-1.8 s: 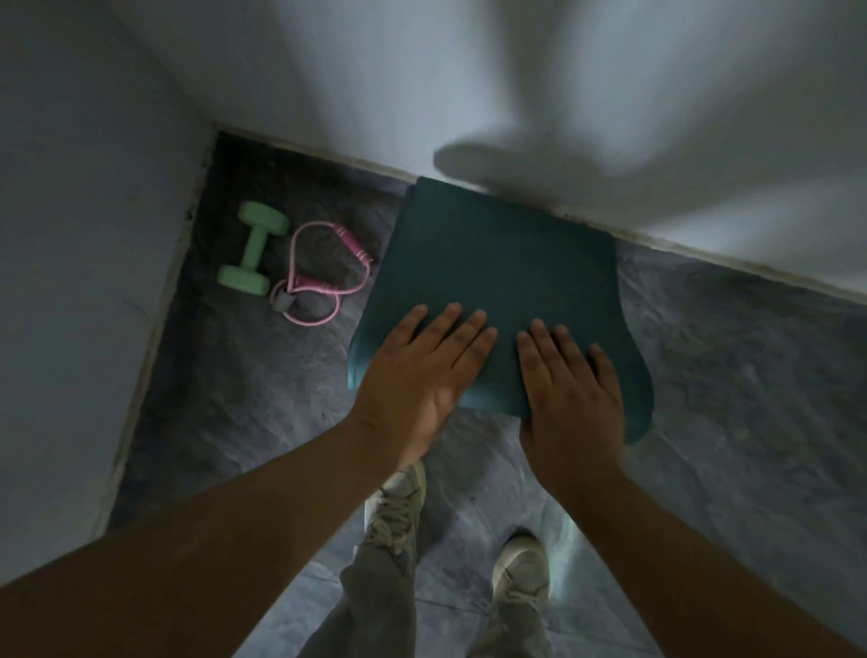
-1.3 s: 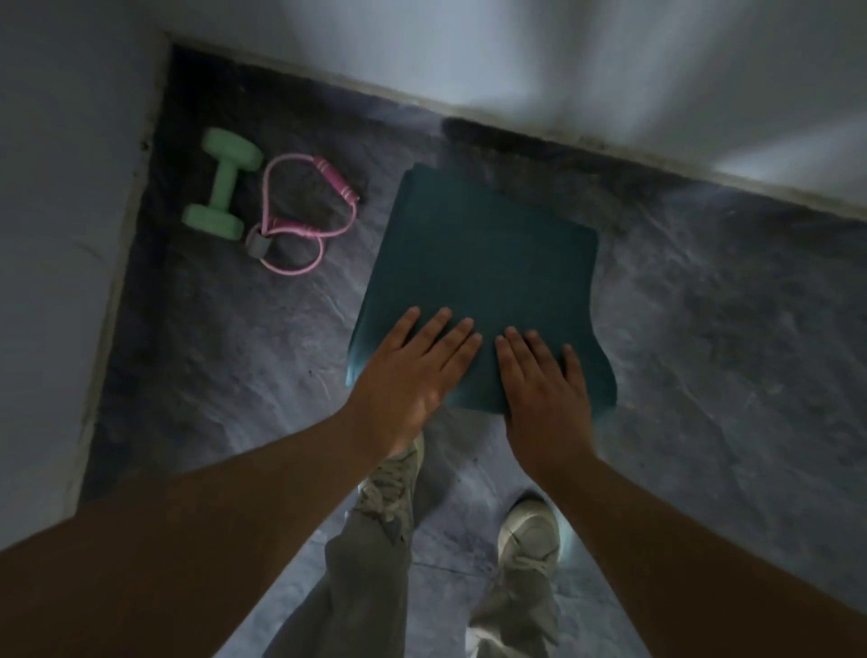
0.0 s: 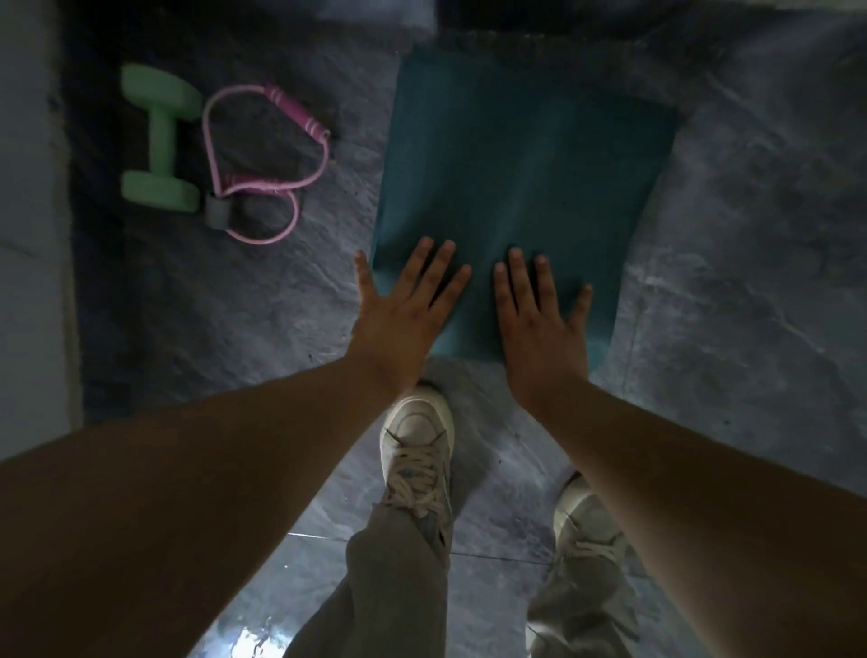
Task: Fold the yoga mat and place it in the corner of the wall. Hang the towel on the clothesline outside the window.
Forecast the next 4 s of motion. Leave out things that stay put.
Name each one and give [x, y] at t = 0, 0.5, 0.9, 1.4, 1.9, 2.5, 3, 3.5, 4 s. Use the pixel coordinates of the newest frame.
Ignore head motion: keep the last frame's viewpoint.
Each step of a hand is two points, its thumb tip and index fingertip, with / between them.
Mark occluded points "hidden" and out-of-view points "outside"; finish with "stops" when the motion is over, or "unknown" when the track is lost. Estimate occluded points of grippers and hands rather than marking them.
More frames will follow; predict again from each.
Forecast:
left hand: [428, 349]/[458, 263] [457, 360]/[476, 271] [546, 503]/[592, 407] outside outside outside outside outside outside
right hand: [514, 348]/[512, 262] [553, 352]/[542, 266] [606, 502]/[636, 408] outside outside outside outside outside outside

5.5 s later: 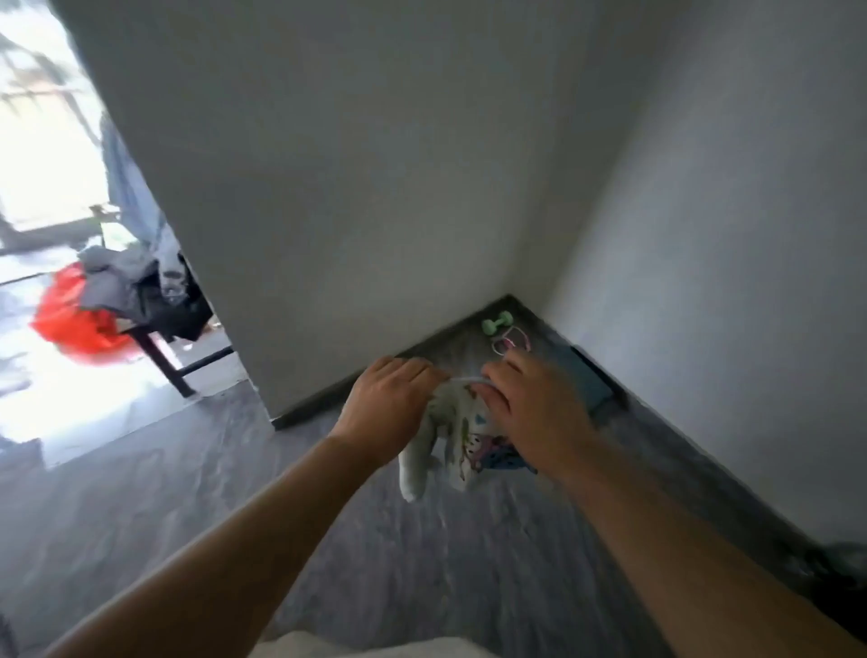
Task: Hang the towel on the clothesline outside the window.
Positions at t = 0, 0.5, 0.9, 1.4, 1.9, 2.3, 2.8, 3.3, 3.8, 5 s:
white cartoon-print towel: [458, 434] outside outside outside outside outside outside outside outside outside
left hand: [424, 399]/[442, 384] outside outside outside outside outside outside outside outside outside
right hand: [479, 382]/[490, 386] outside outside outside outside outside outside outside outside outside

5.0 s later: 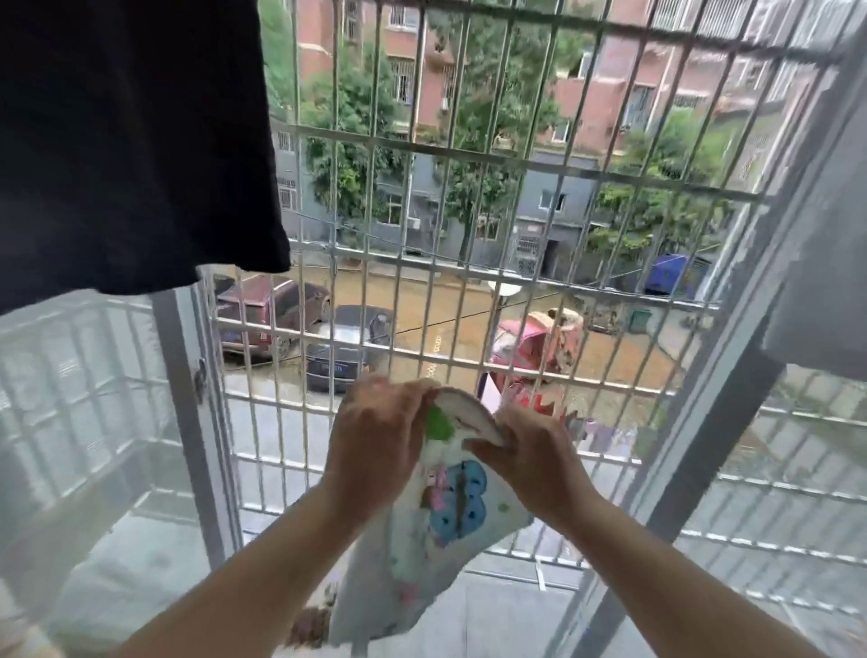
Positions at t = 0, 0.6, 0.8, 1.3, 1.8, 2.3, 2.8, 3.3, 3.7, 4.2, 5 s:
white cartoon-print towel: [427, 516] [441, 365] [437, 341] [448, 303] [479, 298] [475, 268] [468, 253] [469, 290] [468, 295] [469, 303] [470, 296]
left hand: [429, 392]/[428, 383] [401, 289]/[405, 281] [404, 274]/[403, 270] [420, 236]/[419, 239] [448, 244]/[446, 241] [438, 209]/[435, 212] [441, 183]/[439, 189] [435, 239]/[439, 240] [440, 254]/[444, 246] [459, 271]/[465, 266] [457, 256]/[465, 257]
right hand: [468, 438]/[503, 441] [486, 309]/[482, 308] [486, 292]/[489, 304] [503, 256]/[498, 259] [521, 253]/[525, 268] [507, 230]/[514, 233] [518, 196]/[519, 200] [504, 245]/[508, 249] [501, 258]/[505, 263] [501, 261]/[506, 266] [490, 262]/[486, 267]

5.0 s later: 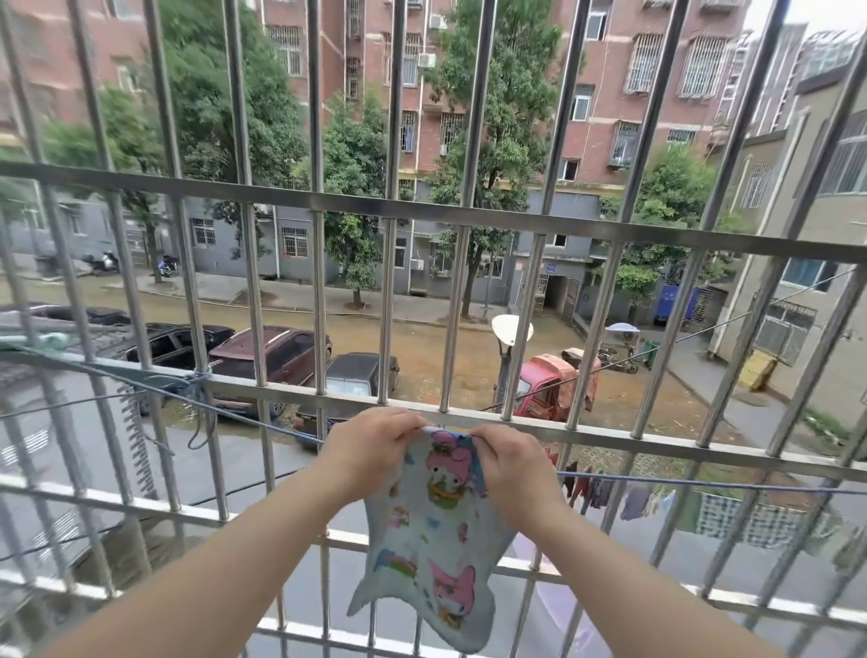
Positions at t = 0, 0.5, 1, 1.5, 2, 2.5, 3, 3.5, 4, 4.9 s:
white cartoon-print towel: [438, 529] [437, 570] [427, 561] [448, 585] [430, 597] [415, 581] [436, 577] [455, 575] [456, 586] [440, 562]
left hand: [408, 425]/[428, 421] [427, 454]/[416, 455] [406, 452]/[401, 467] [413, 479]/[405, 490] [411, 497]/[404, 495] [413, 473]/[403, 473] [405, 469]/[401, 474] [397, 497]/[393, 499] [413, 487]/[403, 480] [427, 488]/[430, 436]
right hand: [482, 438]/[474, 446] [488, 449]/[489, 453] [489, 475]/[502, 488] [483, 462]/[494, 467] [518, 472]/[520, 484] [517, 491]/[515, 501] [516, 508]/[515, 514] [513, 470]/[508, 472] [516, 479]/[514, 487] [491, 476]/[495, 455]

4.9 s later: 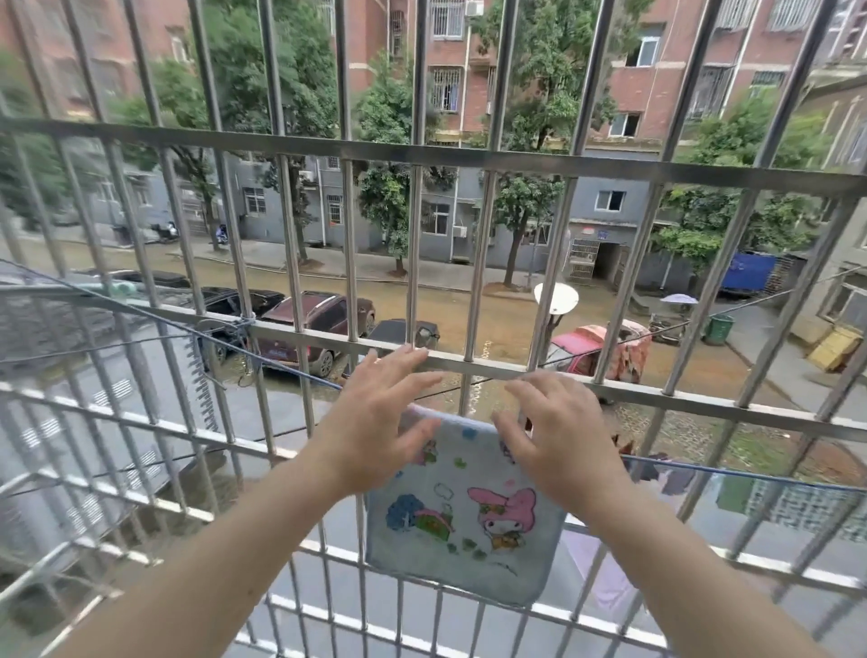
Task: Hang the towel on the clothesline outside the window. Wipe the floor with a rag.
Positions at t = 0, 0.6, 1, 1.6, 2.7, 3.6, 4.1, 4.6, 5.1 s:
left hand: [439, 417]/[444, 371] outside outside unknown
right hand: [501, 410]/[509, 394] outside outside unknown

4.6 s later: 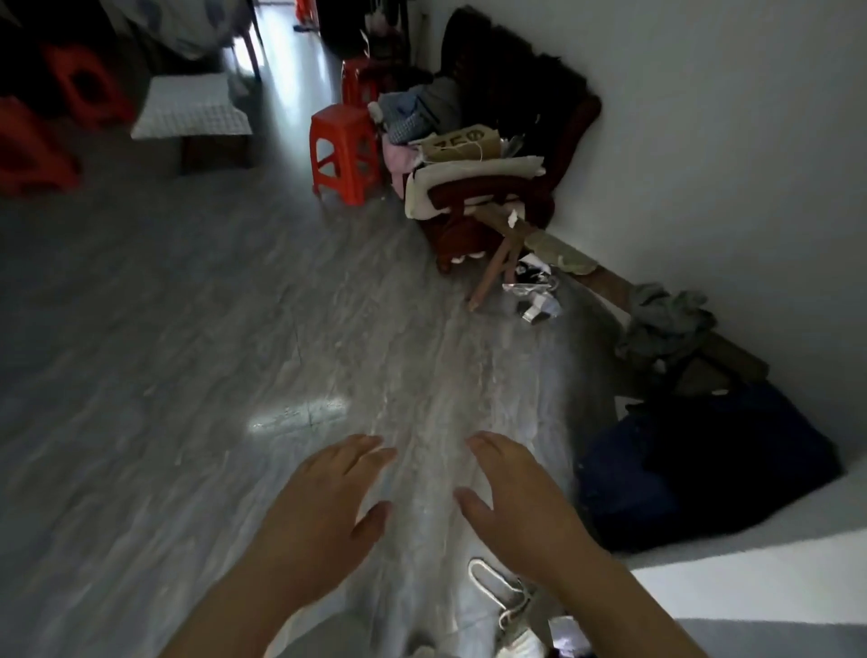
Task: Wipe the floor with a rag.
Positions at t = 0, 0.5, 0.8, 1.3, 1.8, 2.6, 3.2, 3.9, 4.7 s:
olive rag with yellow trim: [559, 252] [559, 252] [559, 252] [559, 252] [559, 252] [559, 252] [559, 250] [568, 211] [526, 174]
left hand: [390, 500]/[395, 442] [418, 271]/[424, 245] [473, 223]/[482, 213] [534, 203]/[539, 187] [541, 197]/[544, 191] [550, 239]/[544, 237] [550, 246]/[538, 245] [563, 211]/[556, 204] [510, 173]/[510, 166]
right hand: [457, 479]/[470, 423] [484, 290]/[504, 269] [527, 261]/[544, 249] [583, 214]/[595, 209] [581, 189]/[586, 188] [569, 223]/[572, 226] [573, 262]/[573, 256] [594, 196]/[593, 200] [561, 163]/[549, 158]

